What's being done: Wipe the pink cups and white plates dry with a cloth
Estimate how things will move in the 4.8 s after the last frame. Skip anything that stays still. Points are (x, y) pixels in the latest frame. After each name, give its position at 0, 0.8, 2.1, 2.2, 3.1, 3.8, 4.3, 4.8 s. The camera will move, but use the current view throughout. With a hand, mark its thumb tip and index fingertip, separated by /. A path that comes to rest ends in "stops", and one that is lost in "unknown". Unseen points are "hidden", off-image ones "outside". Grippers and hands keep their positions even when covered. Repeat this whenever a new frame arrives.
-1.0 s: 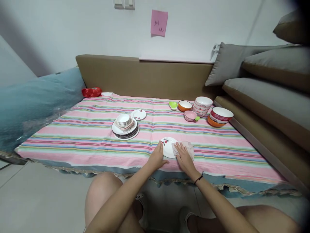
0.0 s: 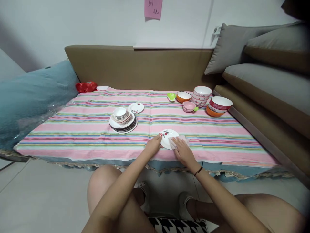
pale pink cloth: (179, 142) (174, 144) (170, 145) (171, 147) (171, 141) (166, 134) (168, 133) (172, 134)
left hand: (162, 146)/(164, 136) (162, 144)/(165, 136) (154, 143)/(159, 131) (155, 143)/(160, 131) (153, 141)/(157, 140) (158, 144)/(162, 139) (158, 146)/(162, 139) (160, 149)/(164, 143)
right hand: (174, 148)/(169, 139) (171, 150)/(166, 140) (169, 154)/(160, 146) (171, 156)/(161, 148) (167, 148)/(161, 139) (165, 138)/(160, 130) (164, 139)/(159, 132) (166, 140)/(160, 133)

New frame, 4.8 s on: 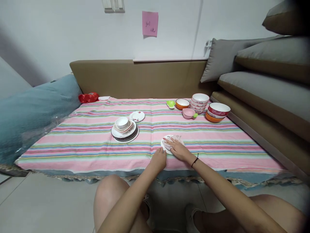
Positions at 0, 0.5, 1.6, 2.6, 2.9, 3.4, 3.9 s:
pale pink cloth: (175, 142) (171, 143) (176, 142) (182, 142) (178, 141) (177, 140) (182, 142)
left hand: (164, 158)/(167, 151) (164, 159)/(166, 151) (165, 156)/(166, 150) (168, 156)/(171, 151) (168, 158)/(174, 150) stops
right hand: (169, 148)/(163, 141) (167, 148)/(161, 142) (170, 147)/(167, 138) (174, 145)/(170, 138) (174, 146)/(169, 139) (172, 145)/(166, 139) (177, 146)/(172, 139)

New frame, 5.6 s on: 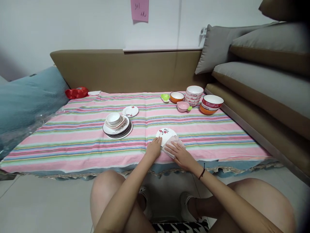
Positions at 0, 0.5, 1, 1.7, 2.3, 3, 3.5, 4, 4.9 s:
pale pink cloth: (173, 146) (175, 142) (171, 142) (170, 140) (175, 138) (177, 137) (177, 138) (176, 141) (178, 142)
left hand: (158, 145)/(162, 138) (155, 145)/(160, 134) (154, 144)/(158, 135) (155, 143)/(159, 139) (163, 151)/(167, 143) (163, 148)/(161, 139) (163, 147)/(160, 141) (164, 148)/(162, 140) (165, 147)/(163, 141)
right hand: (174, 156)/(164, 148) (171, 149)/(166, 140) (169, 151)/(162, 143) (167, 148)/(161, 140) (172, 147)/(167, 139) (173, 144)/(168, 135) (172, 145)/(167, 138) (172, 147)/(167, 140) (174, 150)/(168, 141)

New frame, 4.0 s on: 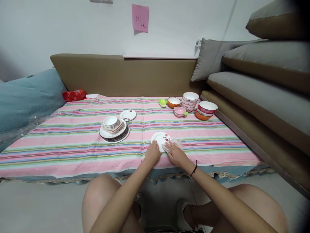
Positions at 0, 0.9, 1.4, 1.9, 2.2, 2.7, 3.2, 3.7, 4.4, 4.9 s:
pale pink cloth: (173, 146) (175, 146) (175, 145) (188, 133) (177, 143) (173, 143) (171, 142) (171, 142) (160, 137) (163, 140)
left hand: (161, 153)/(159, 144) (162, 151)/(160, 145) (158, 149)/(160, 143) (165, 154)/(164, 149) (165, 156)/(164, 149) (163, 156)/(164, 149) (162, 155)/(164, 149) (161, 156)/(164, 149) (158, 154)/(164, 149) (148, 147)/(149, 141)
right hand: (169, 152)/(164, 145) (171, 155)/(165, 146) (170, 151)/(166, 142) (191, 126)/(185, 124) (170, 145)/(167, 137) (167, 148)/(165, 139) (166, 148)/(162, 139) (165, 147)/(162, 139) (157, 141)/(152, 136) (157, 147)/(151, 141)

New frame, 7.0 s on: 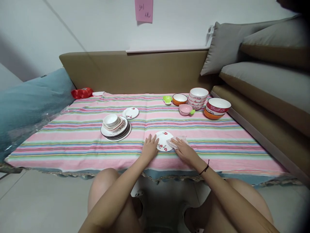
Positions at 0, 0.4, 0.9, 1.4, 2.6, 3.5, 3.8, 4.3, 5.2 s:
pale pink cloth: (177, 142) (175, 143) (173, 144) (175, 144) hidden (175, 131) (174, 130) (177, 141) (180, 142)
left hand: (158, 150)/(159, 139) (161, 159)/(163, 149) (160, 154)/(158, 144) (164, 156)/(164, 146) (160, 137)/(162, 136) (162, 137)/(163, 137) (163, 138)/(165, 137) (160, 137)/(162, 137) (162, 135)/(162, 137)

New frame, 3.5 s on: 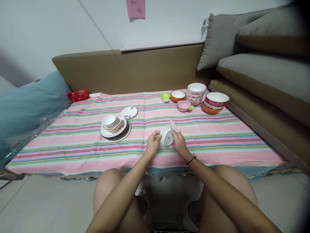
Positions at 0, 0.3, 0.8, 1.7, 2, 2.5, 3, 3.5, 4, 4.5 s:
white plate with red flowers: (167, 137) (167, 137) (167, 138) (168, 134) (166, 145) (164, 132) (171, 142) (167, 134) (168, 141) (167, 135)
pale pink cloth: (174, 128) (174, 127) (177, 138) (180, 139) (174, 139) (177, 139) (183, 139) (174, 147) (181, 140) (178, 144)
left hand: (162, 135)/(164, 135) (163, 136)/(165, 135) (160, 135)/(162, 135) (162, 133)/(162, 135) (162, 140)/(161, 141) (157, 130)/(159, 129) (166, 134)/(166, 136) (159, 129)/(160, 130) (162, 132)/(163, 134) (164, 133)/(163, 131)
right hand: (173, 132)/(173, 122) (173, 132)/(169, 122) (175, 128)/(170, 127) (177, 127)/(175, 127) (169, 135)/(169, 136) (177, 127)/(174, 126) (176, 130)/(175, 131) (176, 133)/(172, 134) stops

